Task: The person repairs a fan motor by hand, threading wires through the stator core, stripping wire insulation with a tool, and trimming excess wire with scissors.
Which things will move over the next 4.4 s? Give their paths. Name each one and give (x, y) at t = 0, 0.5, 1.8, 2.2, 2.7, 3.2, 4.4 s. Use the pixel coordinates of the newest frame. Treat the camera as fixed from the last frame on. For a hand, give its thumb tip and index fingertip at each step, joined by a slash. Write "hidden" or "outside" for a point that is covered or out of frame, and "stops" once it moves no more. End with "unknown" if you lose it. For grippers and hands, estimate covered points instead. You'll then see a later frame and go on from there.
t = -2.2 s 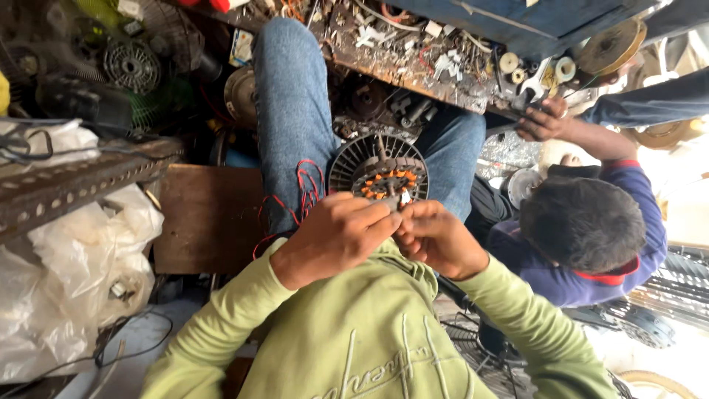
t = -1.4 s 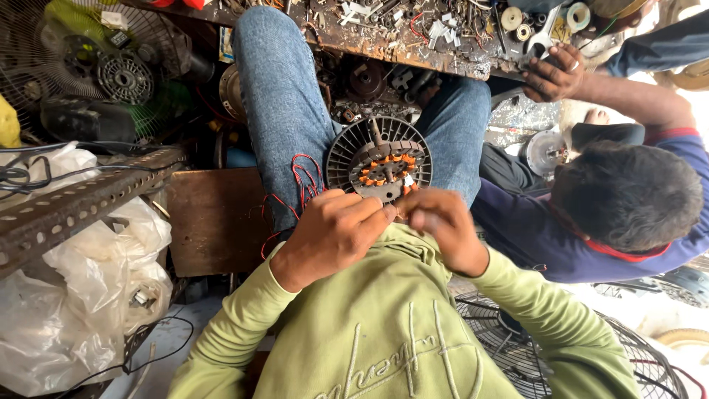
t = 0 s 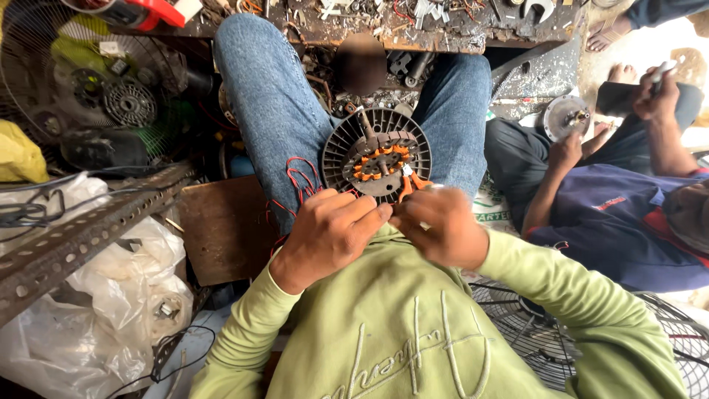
bunch of red and black wires: (297, 197) (309, 175) (330, 179) (322, 179) (345, 202) (331, 215) (325, 229)
left hand: (383, 215)/(378, 215) (374, 211)/(374, 210) (372, 208)/(373, 199) (368, 197)/(366, 192) (373, 242)/(372, 241) (380, 251)/(373, 214) (121, 214)/(152, 203)
right hand: (392, 219)/(400, 220) (387, 223)/(387, 212) (385, 211)/(386, 210) (385, 196)/(372, 187) (638, 122)/(613, 119) (445, 211)/(443, 212) (402, 195)/(406, 145)

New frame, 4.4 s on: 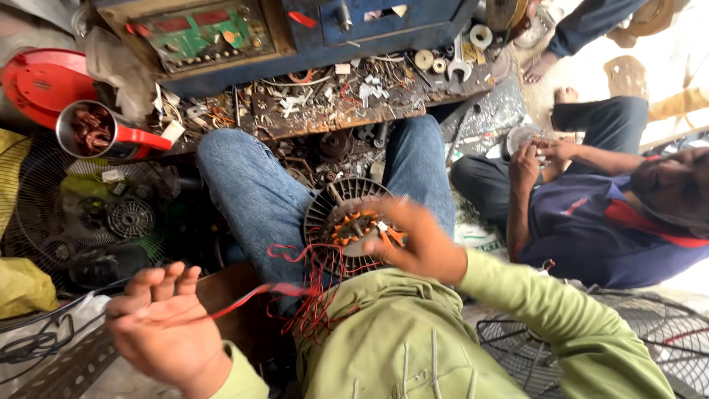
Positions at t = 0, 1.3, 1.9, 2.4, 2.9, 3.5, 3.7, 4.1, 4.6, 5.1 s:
dark stator with copper coils and shaft: (356, 225) outside outside outside hidden hidden hidden hidden hidden hidden
stator with copper coils, white sleeves and shaft: hidden outside outside outside (356, 217) (352, 216) (345, 212) (343, 223) (335, 219) (335, 220)
bunch of red and black wires: (308, 295) (314, 264) (315, 262) (312, 276) (305, 282) (307, 289) (313, 284) (313, 282) (300, 298) (272, 267)
left hand: (129, 322)/(155, 306) (279, 228)/(289, 236) (278, 230)/(287, 236) (275, 231)/(284, 239) (269, 236)/(278, 240) (300, 231)/(301, 233) (310, 230)/(314, 234) (298, 238)/(302, 238) (300, 264)/(295, 263) (317, 293)/(308, 286)
right hand: (365, 252)/(358, 210) outside outside outside (352, 174)/(350, 180) (337, 191)/(345, 195) (333, 187)/(340, 194) (338, 214)/(342, 207) (337, 228)/(331, 214) (331, 305)/(313, 285)

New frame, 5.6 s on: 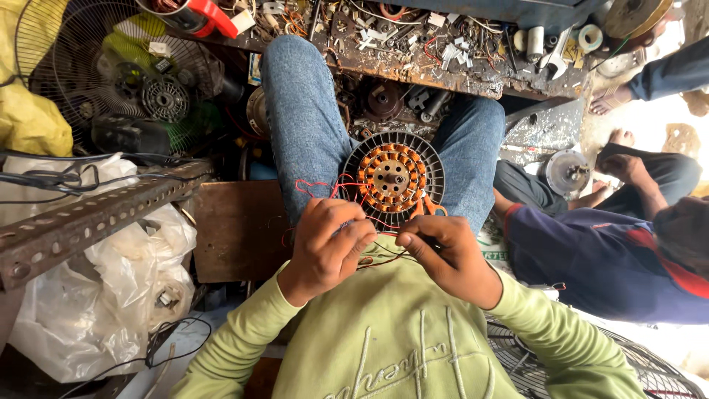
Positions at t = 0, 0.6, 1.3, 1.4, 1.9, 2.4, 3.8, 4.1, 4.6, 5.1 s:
stator with copper coils, white sleeves and shaft: (391, 177) (391, 177) (391, 177) (391, 177) (391, 177) (391, 177) (402, 189) (401, 190) (397, 187) (395, 188)
bunch of red and black wires: (346, 216) (336, 210) (318, 230) (317, 230) (324, 229) (332, 232) (384, 220) (379, 219) (387, 223) (351, 224)
left hand: (371, 231)/(366, 224) (375, 227)/(369, 228) (423, 275)/(426, 265) (424, 274)/(426, 264) (422, 262)/(415, 248) (420, 254)/(416, 241) (391, 222)/(382, 230) (394, 224)/(387, 230) (416, 250)/(402, 239) (418, 210)/(409, 204)
right hand: (401, 239)/(403, 242) (415, 237)/(416, 232) (423, 197)/(419, 186) (424, 195)/(419, 186) (399, 190)/(397, 180) (406, 190)/(409, 187) (422, 222)/(424, 208) (431, 212)/(413, 189) (419, 208)/(410, 195) (419, 217)/(400, 200)

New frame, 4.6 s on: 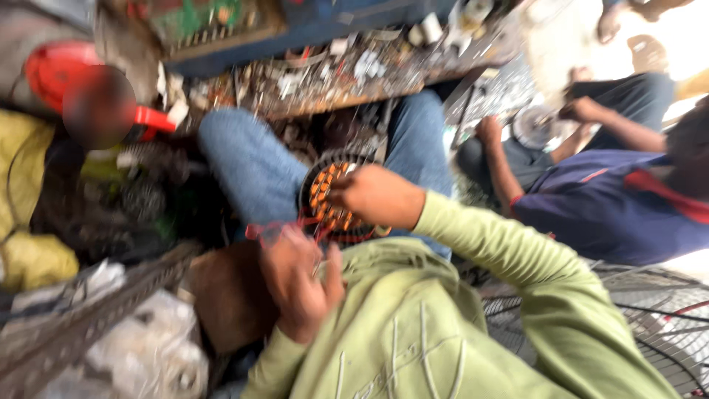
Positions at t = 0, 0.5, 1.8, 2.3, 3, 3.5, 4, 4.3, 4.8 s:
stator with copper coils, white sleeves and shaft: (338, 195) (337, 196) (338, 199) (340, 187) (365, 157) (368, 154) (370, 152) (372, 150) (375, 148)
bunch of red and black wires: (297, 231) (294, 243) (277, 221) (294, 203) (335, 181) (330, 200) (332, 180) (334, 182) (330, 191)
blue-handled screwdriver: hidden hidden hidden hidden hidden (405, 98) (422, 148) (406, 162) (404, 160)
left hand: (334, 244)/(315, 239) (351, 208)/(341, 207) (326, 199)/(320, 191) (341, 196)/(331, 183) (343, 191)/(333, 190) (332, 199)/(318, 203) (345, 191)/(333, 191) (345, 192)/(333, 193) (343, 204)/(325, 199)

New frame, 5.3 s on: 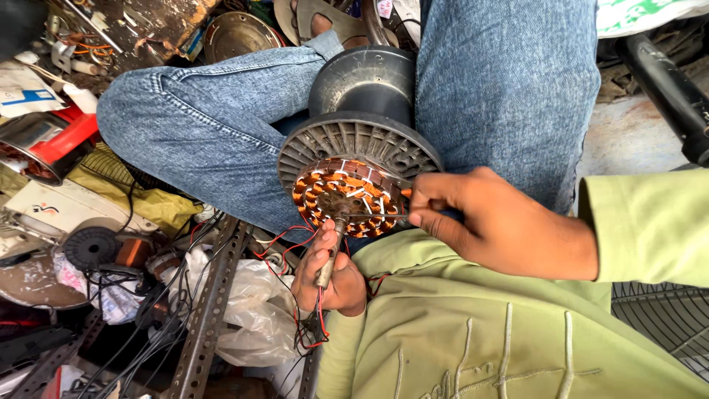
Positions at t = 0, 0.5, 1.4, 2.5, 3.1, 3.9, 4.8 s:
stator with copper coils, white sleeves and shaft: (347, 199) (351, 197) (354, 201) (356, 201) (359, 201) (358, 194) (366, 206)
blue-handled screwdriver: (414, 216) (424, 216) (426, 218) (434, 211) (428, 197) (430, 237) (374, 266)
left hand: (339, 256)/(323, 247) (345, 257)/(325, 246) (358, 226)/(345, 222) (359, 225)/(349, 223) (361, 228)/(351, 224) (360, 221)/(348, 216) (372, 283)/(329, 258)
right hand: (417, 225)/(421, 218) (437, 237)/(434, 225) (432, 230)/(436, 220) (435, 220)/(444, 219) (429, 212)/(429, 204) (435, 253)/(441, 240) (438, 241)/(453, 247)

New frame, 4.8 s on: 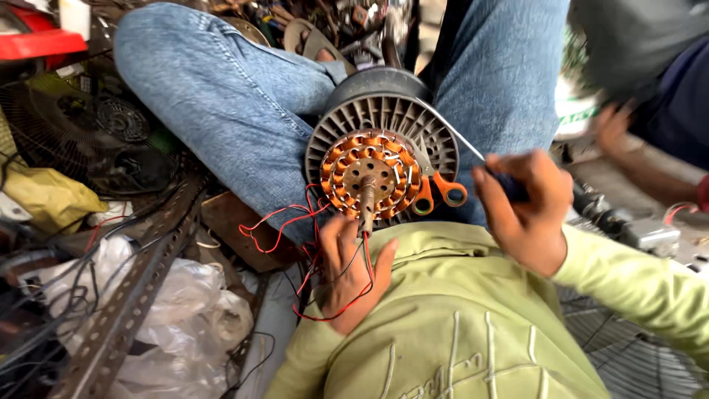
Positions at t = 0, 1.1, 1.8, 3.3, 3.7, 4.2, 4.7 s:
bunch of red and black wires: (305, 249) (282, 253) (263, 269) (272, 312) (272, 309) (286, 276) (276, 252)
blue-handled screwdriver: (483, 162) (483, 160) outside outside stops
left hand: (390, 244)/(353, 216) (357, 258)/(352, 253) (354, 271)/(338, 262) (346, 281)/(341, 269) (351, 285)/(346, 273) (368, 233)/(341, 227) (362, 223)/(349, 210)
right hand: (480, 178)/(494, 180) (487, 168)/(495, 165) outside (383, 210)/(364, 198) (387, 208)/(376, 200) (387, 208)/(388, 200) (392, 227)/(389, 211)

